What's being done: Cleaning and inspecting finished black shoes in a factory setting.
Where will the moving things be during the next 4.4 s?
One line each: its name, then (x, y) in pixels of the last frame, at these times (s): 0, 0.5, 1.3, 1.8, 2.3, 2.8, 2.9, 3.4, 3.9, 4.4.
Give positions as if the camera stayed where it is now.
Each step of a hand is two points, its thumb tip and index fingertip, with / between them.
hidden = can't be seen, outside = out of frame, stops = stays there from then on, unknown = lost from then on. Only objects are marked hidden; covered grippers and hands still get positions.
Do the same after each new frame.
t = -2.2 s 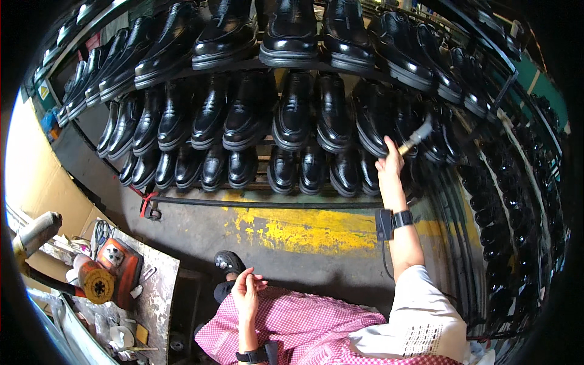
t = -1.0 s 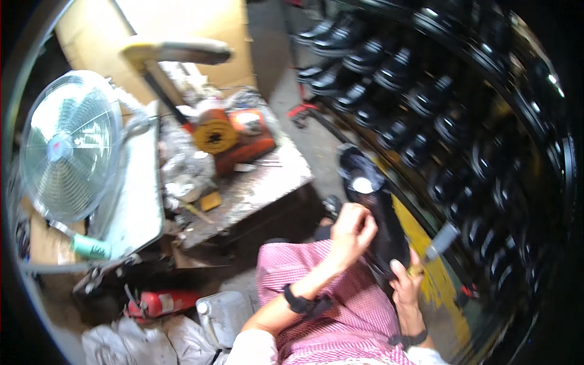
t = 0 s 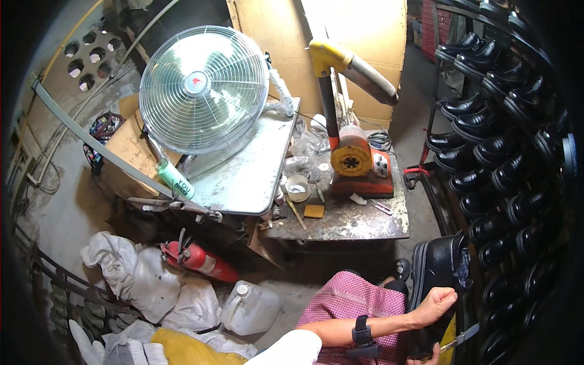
wooden-handled brush with gray head: (459, 339) (472, 358) (470, 354) (470, 362) (461, 360) outside outside outside (431, 356) (450, 351)
black leather shoe: (435, 290) (456, 300) (444, 310) (446, 319) (433, 323) (433, 325) (437, 320) (452, 304) (440, 300) (441, 306)
left hand: (456, 293)/(443, 304) (463, 294)/(453, 298) (451, 309)/(443, 305) (396, 234)/(395, 238) (433, 264)/(436, 270) (432, 270)/(437, 267) (424, 262)/(429, 258) (439, 322)/(431, 307) (432, 316)/(424, 307) (430, 306)/(429, 303)
right hand: (432, 347)/(431, 340) (442, 349)/(454, 341) (431, 361)/(448, 351) outside outside/(455, 353) outside/(460, 352) outside/(460, 353) (441, 352)/(468, 346) (438, 346)/(462, 339) (450, 348)/(470, 337)

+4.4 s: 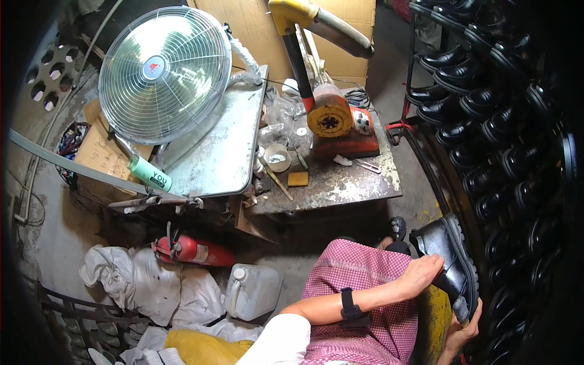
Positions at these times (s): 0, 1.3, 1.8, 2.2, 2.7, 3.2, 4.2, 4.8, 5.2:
wooden-handled brush with gray head: (462, 312) (323, 166) (287, 153) (286, 148) (305, 163) (313, 242) (320, 250) (317, 247) (322, 251)
black leather shoe: (447, 265) (305, 273) (317, 282) (307, 275) (282, 246) (296, 245) (306, 246) (304, 244) (306, 248)
left hand: (436, 266)/(435, 263) (287, 272)/(296, 268) (304, 283)/(312, 281) (295, 279)/(304, 272) (273, 258)/(278, 247) (295, 259)/(299, 247) (307, 259)/(308, 246) (304, 259)/(305, 247) (302, 265)/(304, 252)
right hand: (462, 309)/(481, 296) (346, 180)/(343, 169) (293, 154)/(295, 155) (300, 154)/(299, 151) (326, 166)/(318, 167) (339, 248)/(333, 245) (350, 253)/(344, 247) (346, 258)/(341, 251) (347, 260)/(342, 253)

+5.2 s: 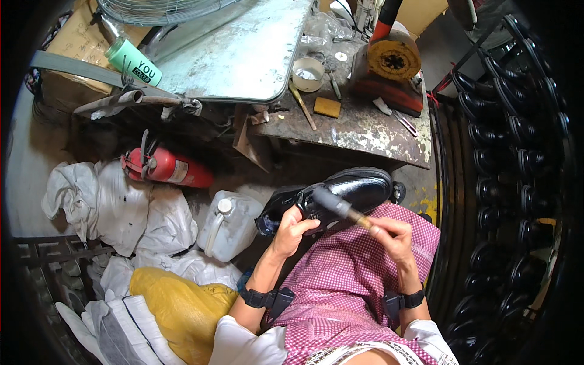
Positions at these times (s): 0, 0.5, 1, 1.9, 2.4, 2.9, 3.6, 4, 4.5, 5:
wooden-handled brush with gray head: (343, 208) (349, 200) (331, 216) (327, 206) (447, 233) (429, 262) (417, 256) (442, 245) (435, 243) (417, 235)
black leather shoe: (326, 200) (318, 196) (320, 204) (325, 200) (387, 233) (419, 251) (401, 252) (406, 251) (402, 251) (392, 250)
left hand: (317, 221)/(323, 203) (312, 224)/(318, 208) (304, 228)/(316, 206) (300, 223)/(314, 201) (379, 195)/(379, 219) (433, 208)/(429, 227) (398, 197)/(399, 231) (400, 205)/(400, 232) (398, 245)/(394, 237) (389, 233)/(388, 220)
right hand: (371, 227)/(367, 216) (371, 231)/(368, 220) (364, 235)/(360, 224) (368, 232)/(365, 221) (456, 262)/(458, 246) (439, 289)/(445, 278) (433, 285)/(439, 275) (446, 275)/(450, 264) (437, 273)/(433, 259) (426, 262)/(428, 249)

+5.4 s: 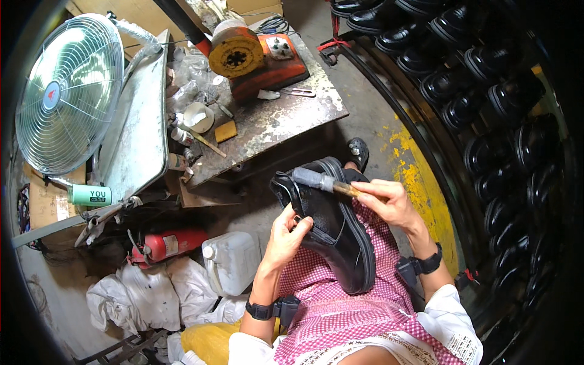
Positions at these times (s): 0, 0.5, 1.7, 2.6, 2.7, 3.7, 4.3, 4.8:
wooden-handled brush with gray head: (328, 184) (325, 199) (325, 208) (360, 185) (362, 187) (428, 171) (417, 232) (509, 305)
black leather shoe: (327, 224) (325, 222) (327, 223) (327, 226) (327, 226) (322, 211) (398, 148) (528, 251)
left hand: (311, 219)/(313, 202) (304, 222)/(310, 205) (285, 228)/(301, 204) (273, 228)/(293, 213) (273, 228)/(293, 213) (319, 231)/(313, 228) (398, 177)/(397, 173) (420, 198)/(423, 195)
right hand: (364, 201)/(357, 188) (365, 209)/(356, 197) (365, 198)/(355, 186) (388, 200)/(382, 188) (390, 203)/(384, 190) (427, 196)/(418, 185) (402, 242)/(435, 201) (502, 288)/(506, 281)

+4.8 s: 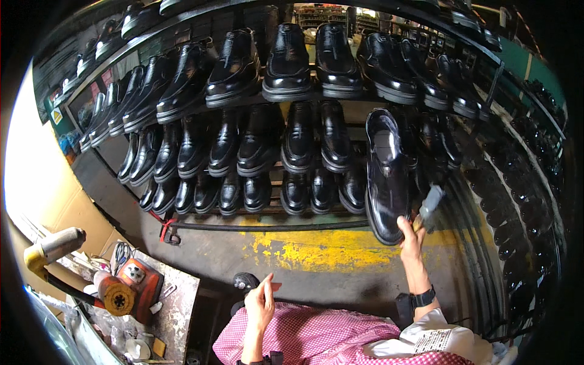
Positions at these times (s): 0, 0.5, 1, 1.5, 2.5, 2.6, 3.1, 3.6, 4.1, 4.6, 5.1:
wooden-handled brush with gray head: (427, 207) (380, 139) (372, 150) (362, 240) (315, 275) (317, 272) (299, 296) (301, 293) (348, 240) (348, 256) (357, 250)
black leather shoe: (387, 175) (375, 136) stops
black leather shoe: (335, 135) (335, 135) (338, 138) (295, 238) (236, 283) (237, 282) (242, 277) (247, 279) (294, 268) (292, 285) (301, 288)
left hand: (268, 282)/(272, 276) (270, 292)/(272, 289) (272, 294)/(273, 291) (257, 290)/(260, 284) (199, 309)/(213, 310) (190, 318)/(200, 316) (257, 296)/(250, 293) (255, 293)/(257, 303) (196, 293)/(210, 295) (251, 276)/(251, 268) (254, 277)/(260, 267)
right hand: (401, 220)/(403, 209) (378, 151)/(388, 148) (348, 154)/(355, 158) (351, 262)/(335, 261) (298, 292)/(294, 258) (300, 291)/(295, 255) (297, 291)/(297, 257) (303, 292)/(300, 262) (349, 271)/(336, 261) (353, 283)/(337, 260) (357, 275)/(349, 262)

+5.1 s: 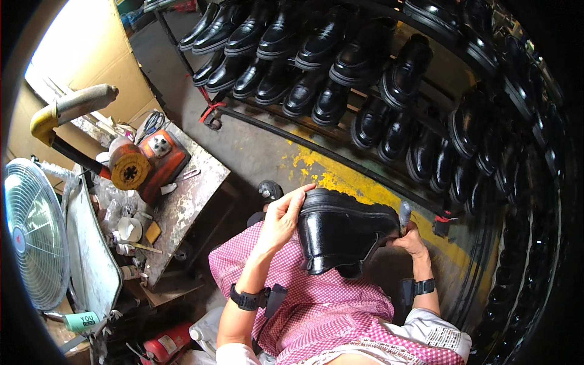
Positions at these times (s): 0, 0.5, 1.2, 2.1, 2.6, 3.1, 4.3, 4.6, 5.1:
wooden-handled brush with gray head: (404, 217) (402, 216) (473, 147) (436, 124) (393, 224) (334, 215) (320, 281) (312, 287) (327, 262)
black leather shoe: (347, 230) (340, 223) (445, 106) (439, 93) stops
black leather shoe: (406, 73) (406, 73) (406, 73) (409, 92) (331, 173) (287, 191) (291, 220) (290, 216) (296, 220)
left hand: (303, 194)/(312, 186) (285, 191)/(290, 183) (294, 215)/(298, 210) (293, 216)/(297, 211) (325, 193)/(313, 178) (263, 191)/(269, 193) (297, 230)/(280, 234) (290, 233)/(272, 236) (243, 222)/(240, 234)
right hand: (390, 242)/(391, 225) (385, 250)/(379, 221) (447, 135)/(454, 139) (405, 118)/(411, 126) (355, 235)/(360, 208) (313, 241)/(315, 222) (332, 268)/(335, 232) (326, 265)/(324, 236) (337, 257)/(340, 215)

